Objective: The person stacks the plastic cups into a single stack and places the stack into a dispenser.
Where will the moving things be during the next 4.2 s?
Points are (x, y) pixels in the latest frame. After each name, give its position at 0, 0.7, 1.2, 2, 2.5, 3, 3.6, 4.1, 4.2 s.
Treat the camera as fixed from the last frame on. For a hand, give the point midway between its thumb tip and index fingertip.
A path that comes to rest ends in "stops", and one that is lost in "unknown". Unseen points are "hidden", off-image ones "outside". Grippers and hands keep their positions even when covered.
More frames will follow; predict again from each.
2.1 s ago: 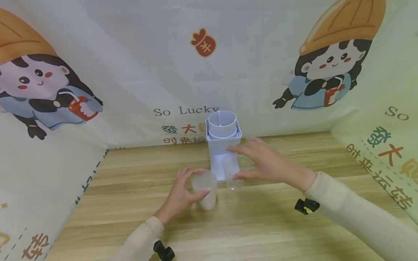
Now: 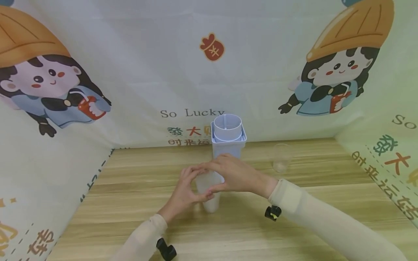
clear plastic cup: (281, 158) (281, 158) (281, 158) (283, 155) (279, 160) (273, 167) (246, 166) (220, 160) (216, 161)
right hand: (199, 176) (229, 166) (259, 162) (268, 147) (265, 149) (261, 157) (231, 155) (210, 151) (206, 152)

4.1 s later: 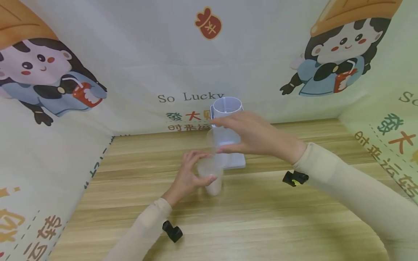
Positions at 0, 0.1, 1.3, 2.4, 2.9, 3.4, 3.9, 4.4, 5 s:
stack of translucent plastic cups: (212, 175) (211, 175) (212, 177) (211, 175) (215, 155) (221, 118) (227, 84) (227, 86) (228, 100)
clear plastic cup: (218, 145) (214, 146) (209, 169) hidden hidden hidden hidden hidden hidden
left hand: (208, 164) (208, 164) (208, 166) (202, 173) (205, 155) (208, 118) (211, 84) (214, 88) (214, 103)
right hand: (209, 137) (205, 138) (197, 163) (207, 159) (212, 138) (219, 96) (225, 61) (225, 68) (223, 85)

